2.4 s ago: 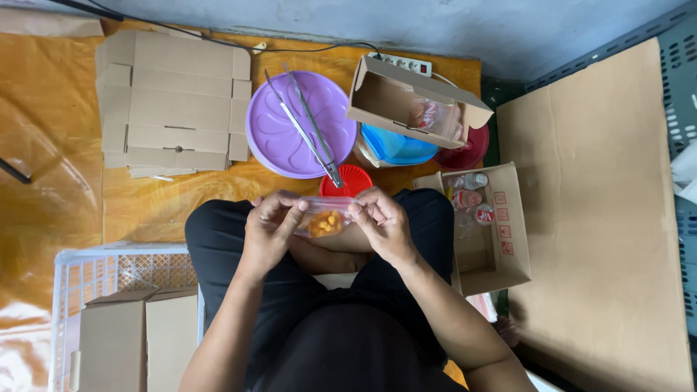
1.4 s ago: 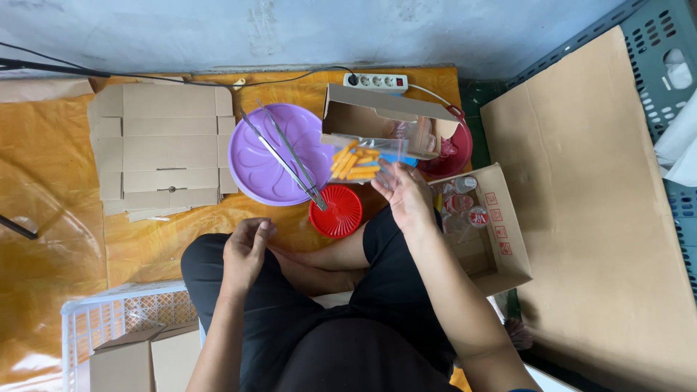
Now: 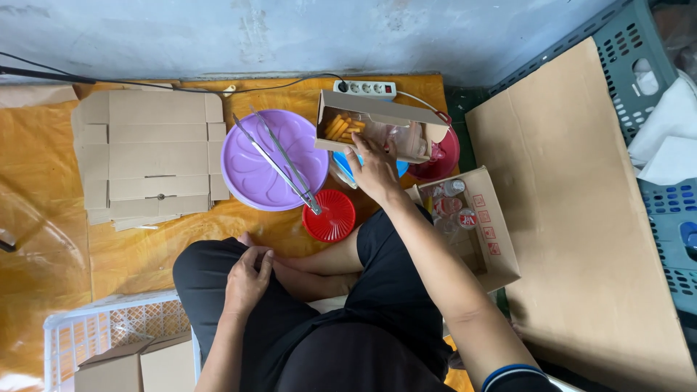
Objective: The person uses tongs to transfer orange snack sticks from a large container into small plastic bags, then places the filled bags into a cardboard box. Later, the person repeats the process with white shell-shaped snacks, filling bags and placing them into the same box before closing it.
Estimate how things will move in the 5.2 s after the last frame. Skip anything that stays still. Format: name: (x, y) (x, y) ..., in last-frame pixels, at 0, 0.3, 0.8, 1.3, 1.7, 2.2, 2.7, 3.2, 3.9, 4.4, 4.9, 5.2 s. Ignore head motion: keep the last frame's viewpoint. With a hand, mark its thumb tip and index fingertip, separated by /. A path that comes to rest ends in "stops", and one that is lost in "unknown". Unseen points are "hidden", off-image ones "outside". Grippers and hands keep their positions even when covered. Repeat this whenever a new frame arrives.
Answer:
plastic bag of orange snack sticks: (346, 128) (342, 128) (235, 166) stops
small open cardboard box: (379, 127) (379, 127) (379, 127) (379, 127) (379, 129) (381, 129) (346, 132) (274, 149) (264, 150) (248, 157) stops
metal tongs: (279, 161) (279, 161) (279, 161) (279, 161) (279, 162) (275, 167) (225, 176) (155, 203) (153, 188) (359, 163) (503, 215) (501, 236)
blue hexagonal lid: (351, 166) (351, 166) (351, 166) (351, 166) (351, 166) (351, 166) (351, 166) (351, 166) (351, 166) (351, 166) (410, 137) (400, 139)
left hand: (272, 250)/(270, 254) (273, 251)/(270, 257) (293, 241)/(290, 256) (311, 220)/(305, 228) (312, 204)/(310, 207) (305, 215)/(307, 213) (264, 229)/(267, 227) (212, 249)/(217, 245) (220, 258)/(226, 251) (355, 245)/(351, 238) (386, 188)/(385, 162) (372, 182)/(377, 158)
right hand: (344, 149)/(352, 134) (351, 150)/(356, 135) (365, 224)/(363, 217) (431, 185)/(440, 181) (429, 148)/(423, 153) (423, 149)/(422, 153) (394, 151)/(395, 154) (327, 152)/(332, 152) (320, 155)/(331, 156) (338, 229)/(344, 215) (471, 254)/(475, 254) (473, 271)/(474, 278)

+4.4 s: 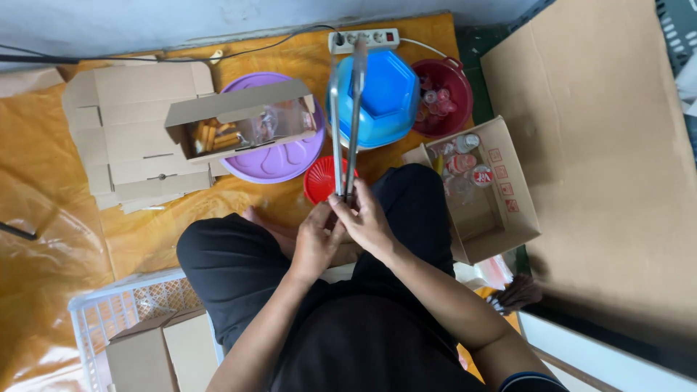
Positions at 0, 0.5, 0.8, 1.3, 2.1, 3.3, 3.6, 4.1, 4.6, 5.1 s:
metal tongs: (345, 125) (510, 172) (509, 195) (516, 199) (582, 281) (530, 300) (552, 300) (643, 272) (639, 263) (611, 320)
blue hexagonal lid: (374, 98) (383, 93) (378, 96) (398, 76) (478, 178) (471, 176) stops
clear zip bag for white snacks: hidden hidden hidden hidden hidden hidden hidden (531, 272) (508, 260) (448, 174)
spare clear zip bag: hidden hidden hidden hidden hidden hidden hidden hidden (527, 264) (526, 278)
left hand: (348, 215)/(344, 208) (383, 150)/(380, 122) (370, 144)/(373, 117) (380, 134)/(387, 102) (462, 196)/(474, 194) (435, 223)/(442, 211) (456, 233)/(462, 223) (514, 276)/(528, 268) (498, 255)/(498, 250) (424, 170)/(419, 171)
right hand: (330, 198)/(337, 184) (479, 215)/(484, 214) (483, 232)/(484, 239) (491, 234)/(484, 238) (543, 299)/(535, 295) (486, 290)/(490, 301) (501, 298)/(507, 305) (545, 282)/(557, 291) (546, 271)/(551, 281) (537, 317)/(542, 328)

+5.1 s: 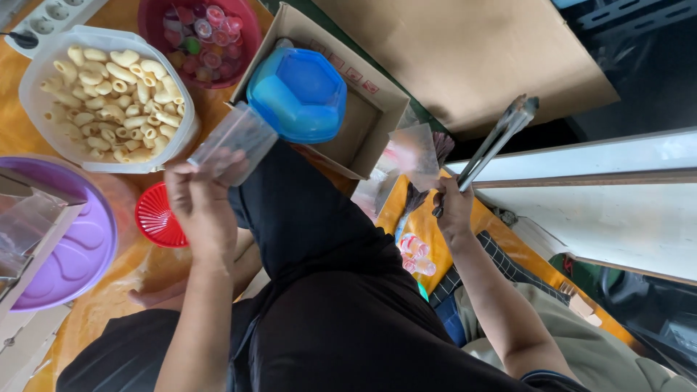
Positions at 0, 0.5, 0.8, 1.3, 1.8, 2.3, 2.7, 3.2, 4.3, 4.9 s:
metal tongs: (492, 145) (453, 175) (441, 174) (428, 186) (425, 188) (432, 181) (439, 161) (441, 139) (187, 151) (147, 191)
clear zip bag for white snacks: (233, 146) (220, 173) (215, 180) (215, 185) (213, 189) (212, 192) (209, 197) (212, 199) (196, 236) (168, 247)
spare clear zip bag: (414, 152) (393, 194) (387, 195) (378, 203) (374, 201) (374, 197) (371, 192) (371, 192) hidden hidden
left hand: (202, 164)/(195, 170) (188, 192)/(182, 197) (184, 200)/(179, 205) (181, 205)/(176, 210) (179, 211)/(173, 214) (177, 212)/(173, 217) (178, 218)/(173, 221) (182, 220)/(178, 226) (208, 274)/(208, 276) (185, 258)/(180, 261)
right hand: (442, 180)/(451, 186) (418, 210)/(422, 214) (411, 211)/(416, 210) (401, 220)/(407, 216) (401, 221)/(407, 218) (402, 204)/(410, 205) (402, 178)/(407, 182) (406, 163)/(414, 170) (215, 229)/(232, 219) (208, 224)/(216, 214)

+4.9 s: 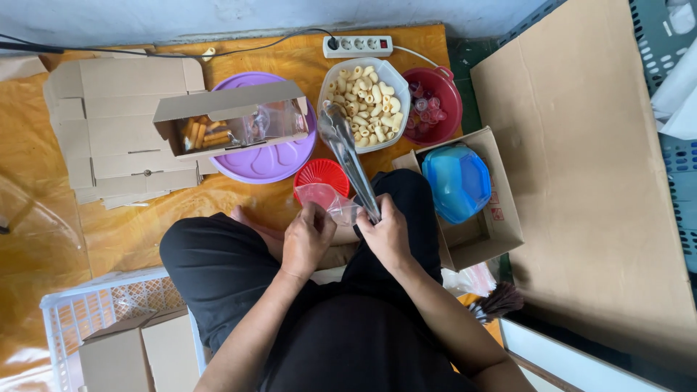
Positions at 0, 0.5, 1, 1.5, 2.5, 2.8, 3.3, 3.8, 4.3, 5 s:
metal tongs: (351, 163) (342, 158) (380, 190) (363, 186) (408, 139) (385, 112) (403, 122) (419, 176) (441, 150) (390, 113)
clear zip bag for white snacks: (327, 204) (344, 205) (324, 171) (338, 173) (329, 218) (325, 227) (346, 176) (355, 131) (351, 149) (336, 197)
left hand: (329, 219)/(323, 218) (344, 203)/(349, 195) (306, 160)/(304, 155) (344, 189)/(345, 185) (316, 217)/(313, 215) (310, 225)/(307, 222) (328, 174)/(326, 172) (345, 125)/(341, 122) (335, 147)/(333, 144) (317, 191)/(316, 189)
right hand: (361, 211)/(372, 209) (360, 209)/(372, 205) (412, 245)/(412, 210) (398, 232)/(396, 202) (423, 176)/(431, 154) (401, 144)/(410, 124) (415, 155)/(421, 141) (451, 217)/(445, 185) (458, 192)/(465, 162) (420, 136)/(414, 118)

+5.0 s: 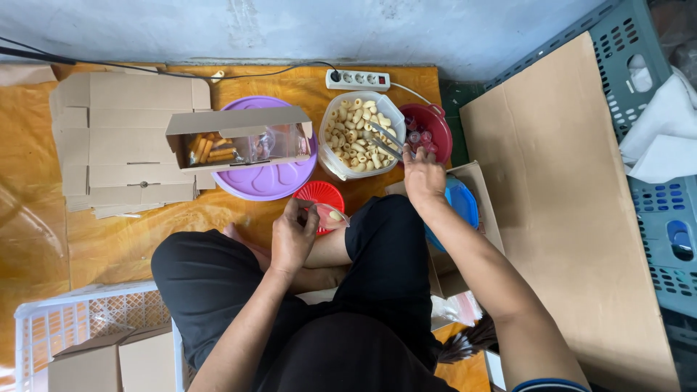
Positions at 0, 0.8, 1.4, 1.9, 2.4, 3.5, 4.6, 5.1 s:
metal tongs: (386, 142) (390, 144) (414, 206) (420, 174) (379, 146) (409, 187) (384, 133) (423, 183)
clear zip bag for white snacks: (331, 217) (339, 208) (351, 164) (345, 173) (341, 187) (359, 153) (351, 171) (356, 157)
left hand: (314, 210)/(312, 208) (322, 201)/(321, 199) (334, 162)/(331, 160) (328, 169)/(326, 167) (326, 181)/(324, 178) (342, 144)/(338, 142) (337, 167)/(335, 165) (338, 149)/(334, 148)
right hand: (413, 164)/(407, 148) (410, 173)/(413, 152) (441, 245)/(436, 213) (439, 211)/(443, 184) (386, 163)/(393, 162) (433, 223)/(432, 196) (397, 158)/(401, 142) (440, 221)/(444, 193)

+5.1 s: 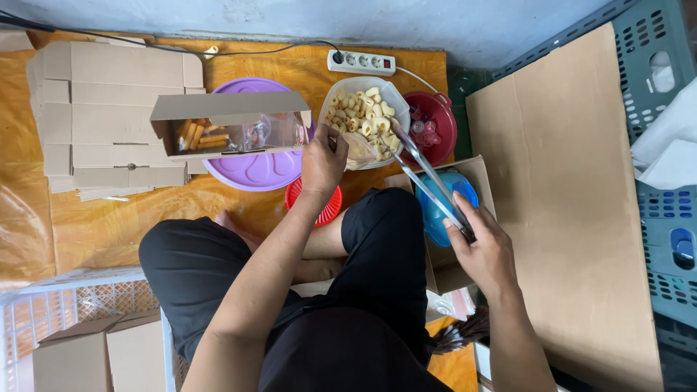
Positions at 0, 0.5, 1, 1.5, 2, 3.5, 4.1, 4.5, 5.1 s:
metal tongs: (430, 183) (413, 192) (391, 135) (368, 114) (403, 148) (375, 120) (388, 126) (413, 190) (413, 123)
clear zip bag for white snacks: (360, 149) (361, 146) (361, 174) (354, 177) (353, 166) (347, 174) (348, 163) (351, 149) (379, 173)
left hand: (341, 140)/(337, 138) (344, 138)/(341, 136) (346, 165)/(344, 162) (339, 168)/(337, 164) (338, 158)/(336, 155) (332, 168)/(330, 164) (334, 156)/(332, 153) (338, 143)/(336, 141) (366, 149)/(364, 150)
right hand: (446, 224)/(452, 195) (442, 228)/(444, 200) (413, 174)/(419, 150) (396, 147)/(395, 124) (419, 184)/(422, 158) (387, 145)/(395, 130) (406, 158)/(412, 145) (441, 229)/(439, 201) (392, 194)/(407, 168)

